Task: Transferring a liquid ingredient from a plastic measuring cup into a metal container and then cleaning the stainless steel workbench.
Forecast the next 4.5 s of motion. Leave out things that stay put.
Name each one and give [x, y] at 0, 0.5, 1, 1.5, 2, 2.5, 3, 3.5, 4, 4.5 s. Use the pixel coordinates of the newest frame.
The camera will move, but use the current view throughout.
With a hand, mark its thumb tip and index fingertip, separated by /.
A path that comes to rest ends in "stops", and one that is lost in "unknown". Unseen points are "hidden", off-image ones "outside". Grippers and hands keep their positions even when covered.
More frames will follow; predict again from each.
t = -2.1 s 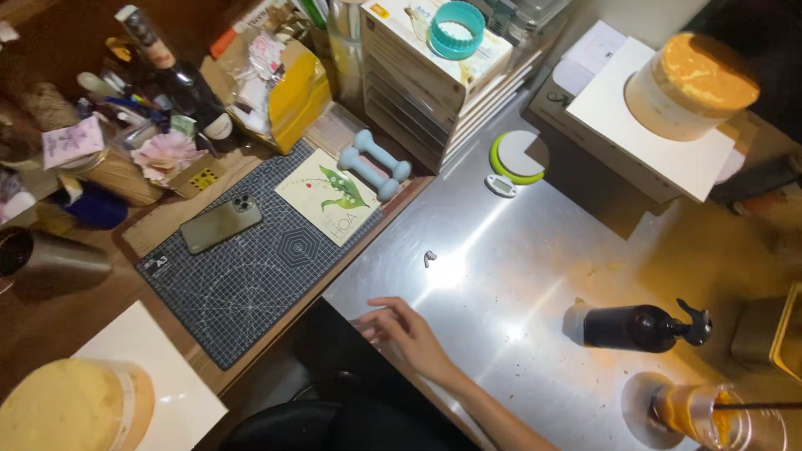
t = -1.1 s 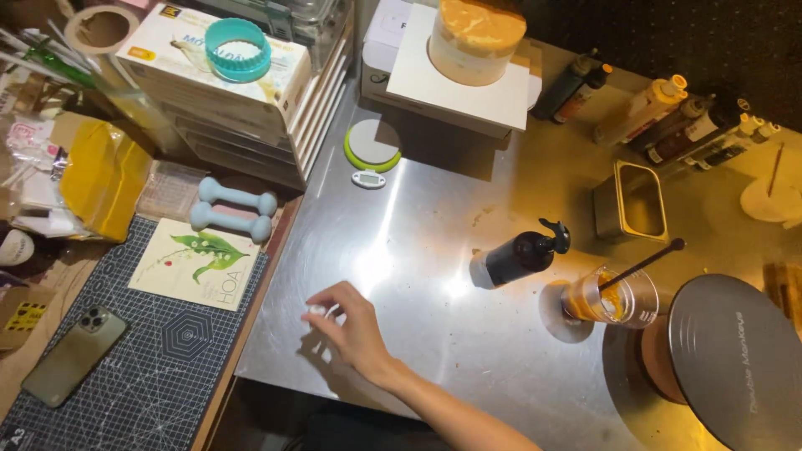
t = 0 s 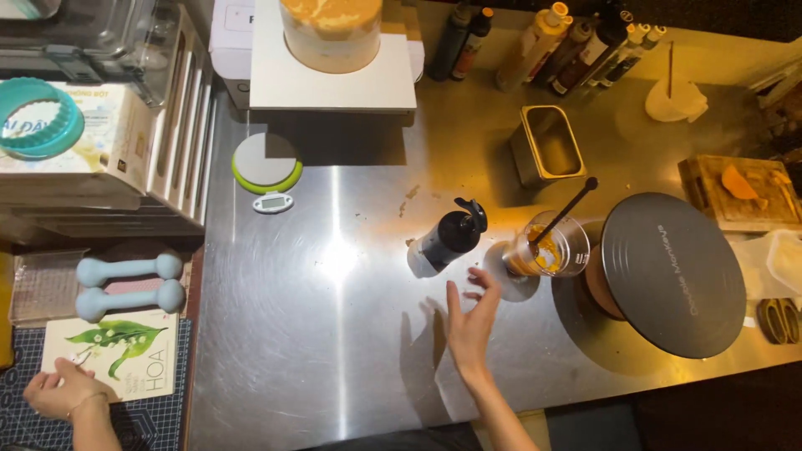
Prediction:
black spray bottle: [451, 237] [478, 230] [476, 77] [512, 104] stops
clear plastic measuring cup: [546, 249] [546, 249] [546, 249] [546, 249] [546, 249] [569, 332] [658, 402] [638, 367] [568, 366] [522, 334]
long dark spoon: [561, 215] [561, 215] [561, 215] [561, 215] [561, 215] [566, 294] [653, 359] [634, 321] [562, 313] [511, 286]
rectangular metal container: [548, 147] [548, 147] [548, 147] [548, 147] [548, 147] [548, 147] [534, 199] [605, 297] [605, 297] [527, 291]
left hand: [62, 360]/[40, 371] [72, 383]/[42, 388] unknown
right hand: [446, 285]/[468, 269] [460, 232]/[497, 206] [460, 80]/[502, 59] [537, 45]/[553, 38] [562, 312]/[572, 309] [568, 357]/[569, 331] [647, 422]/[647, 384] [636, 384]/[626, 343] [613, 307]/[602, 297] [509, 314]/[497, 318]

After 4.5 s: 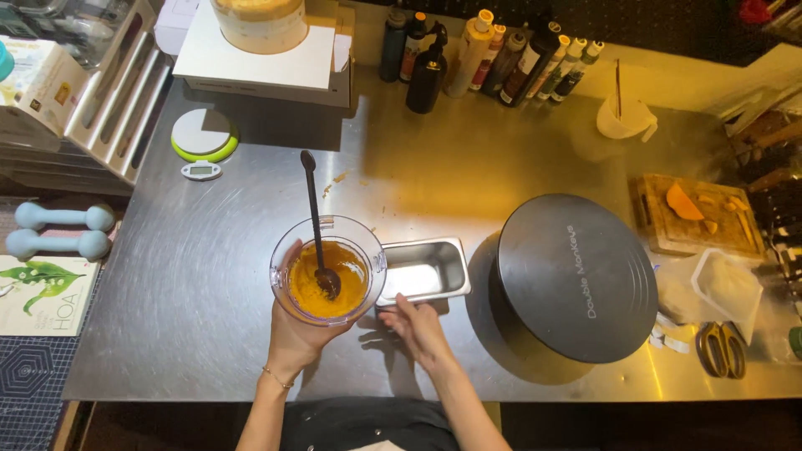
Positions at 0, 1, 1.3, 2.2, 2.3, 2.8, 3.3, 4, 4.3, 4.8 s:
clear plastic measuring cup: [327, 274] [366, 236] [368, 237] [356, 229] [354, 229] [357, 232] [341, 219] [350, 227] [347, 221] [343, 224]
long dark spoon: [316, 222] [410, 226] [382, 229] [404, 232] [413, 237] [383, 231] [405, 250] [392, 243] [393, 257] [380, 236]
rectangular metal container: [422, 271] [422, 242] stops
left hand: [362, 317]/[301, 244] [389, 306]/[343, 232] [382, 311]/[345, 234] [365, 295]/[341, 231] [363, 291]/[336, 232] [361, 292]/[342, 235] [380, 301]/[345, 236] [384, 291]/[341, 235] [386, 291]/[342, 239] [379, 290]/[334, 232]
right hand: [404, 294]/[396, 300] [425, 245]/[416, 239] [394, 284]/[387, 265] [426, 282]/[419, 279] [440, 266]/[427, 272] [411, 291]/[407, 275] [446, 280]/[431, 287] [417, 289]/[410, 274] [422, 291]/[410, 289] [413, 300]/[404, 278]

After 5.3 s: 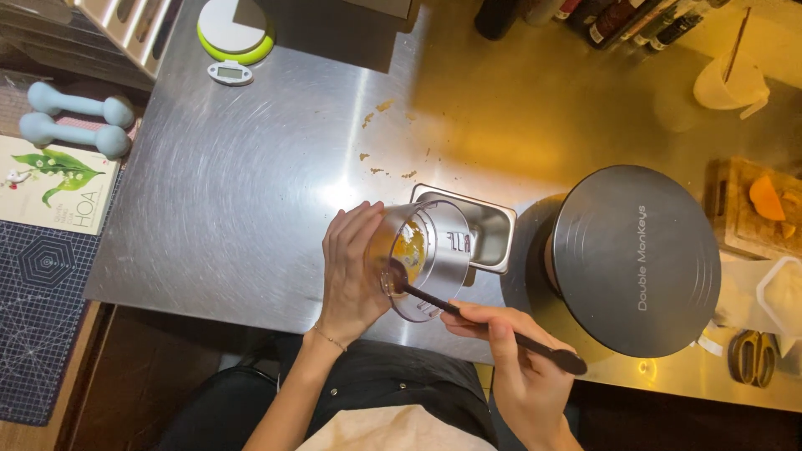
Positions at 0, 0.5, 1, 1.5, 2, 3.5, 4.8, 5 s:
clear plastic measuring cup: [417, 261] [409, 245] [409, 254] [411, 263] [415, 264] [441, 222] [453, 215] [447, 209]
long dark spoon: [479, 321] [471, 300] [450, 299] [485, 280] [449, 325] [523, 268] [508, 267] [499, 266]
left hand: [422, 283]/[378, 218] [435, 292]/[365, 214] [433, 305]/[369, 218] [425, 300]/[372, 215] [422, 303]/[379, 217] [439, 225]/[478, 202] [437, 221]/[493, 235] [417, 222]/[464, 173]
right hand: [497, 319]/[473, 308] [470, 300]/[466, 289] [441, 298]/[440, 287] [477, 292]/[464, 278] [446, 344]/[441, 320] [541, 267]/[521, 260] [511, 266]/[501, 258] [501, 275]/[499, 263]

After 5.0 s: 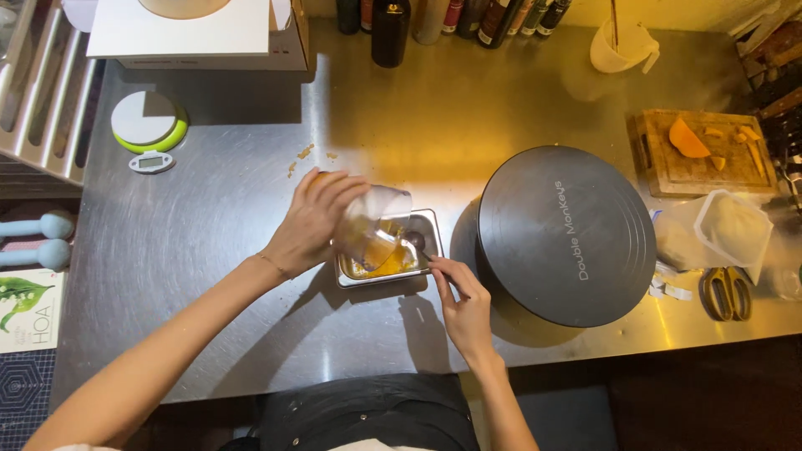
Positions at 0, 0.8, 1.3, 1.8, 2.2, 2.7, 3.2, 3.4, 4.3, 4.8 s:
clear plastic measuring cup: [371, 225] [337, 241] [345, 249] [348, 238] [345, 233] [330, 244] [319, 249] [329, 248] [366, 254] [366, 241]
long dark spoon: [435, 263] [336, 260] [344, 256] [335, 262] [336, 257] [344, 243] [352, 256] [354, 243] [391, 275] [392, 272]
left hand: [353, 246]/[369, 190] [351, 269]/[297, 203] [349, 274]/[310, 207] [344, 266]/[311, 196] [351, 259]/[302, 196] [349, 245]/[268, 227] [352, 250]/[260, 233] [357, 248]/[267, 233] [336, 291]/[361, 197] [336, 283]/[349, 188]
right hand: [438, 271]/[435, 261] [326, 272]/[322, 253] [360, 284]/[338, 260] [347, 292]/[326, 265] [336, 271]/[329, 249] [331, 242]/[330, 228] [348, 260]/[335, 253] [343, 252]/[330, 230] [436, 306]/[379, 291] [410, 294]/[377, 278]

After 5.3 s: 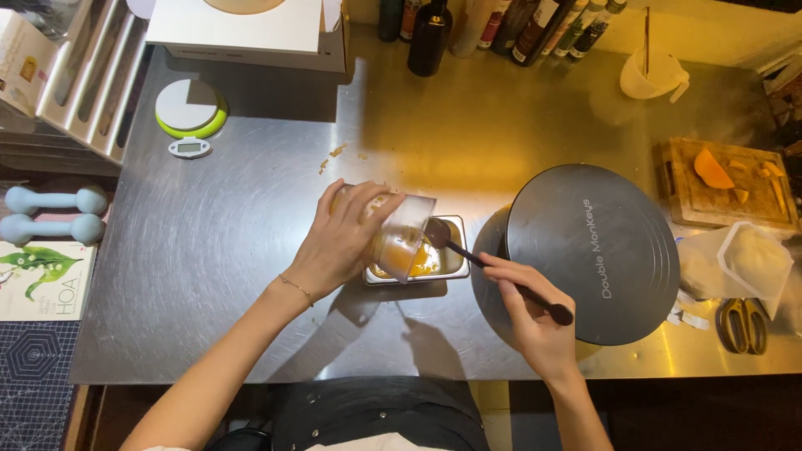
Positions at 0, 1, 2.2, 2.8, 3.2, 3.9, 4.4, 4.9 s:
clear plastic measuring cup: [391, 231] [407, 241] [386, 234] [388, 246] [392, 239] [394, 235] [389, 221] [382, 209]
long dark spoon: [495, 271] [465, 274] [416, 243] [395, 250] [398, 249] [394, 253] [397, 236] [387, 236]
left hand: [375, 253]/[402, 196] [385, 241]/[445, 266] [388, 263]/[358, 190] [391, 266]/[359, 194] [387, 264]/[365, 189] [391, 256]/[363, 191] [389, 236]/[346, 188] [391, 230]/[331, 184]
right hand: [500, 283]/[488, 269] [468, 276]/[465, 268] [413, 254]/[406, 234] [392, 261]/[382, 243] [407, 269]/[391, 249] [388, 258]/[384, 242] [384, 248]/[382, 233] [385, 258]/[383, 238]

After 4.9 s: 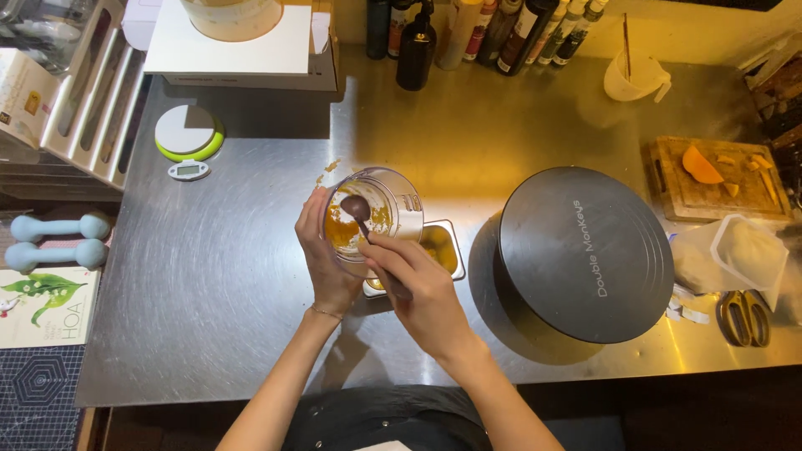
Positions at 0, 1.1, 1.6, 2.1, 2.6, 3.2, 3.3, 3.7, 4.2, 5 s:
clear plastic measuring cup: [371, 220] [397, 251] [363, 230] [359, 243] [362, 256] [379, 257] [381, 256] [381, 247] [384, 257] [386, 244]
long dark spoon: [375, 246] [460, 280] [443, 281] [436, 290] [372, 250] [380, 262] [381, 264] [373, 273] [403, 249] [405, 253]
left hand: [381, 240]/[319, 200] [390, 249]/[423, 279] [356, 253]/[338, 203] [365, 266]/[322, 215] [384, 268]/[323, 224] [380, 270]/[343, 221] [381, 271]/[346, 222] [375, 265]/[345, 210] [363, 280]/[367, 208] [375, 294]/[366, 211]
right hand: [375, 267]/[371, 248] [469, 277]/[459, 274] [443, 303]/[441, 288] [441, 320]/[435, 302] [371, 257]/[366, 241] [395, 283]/[373, 265] [381, 280]/[371, 265] [396, 303]/[364, 286] [397, 260]/[389, 248] [418, 273]/[409, 254]

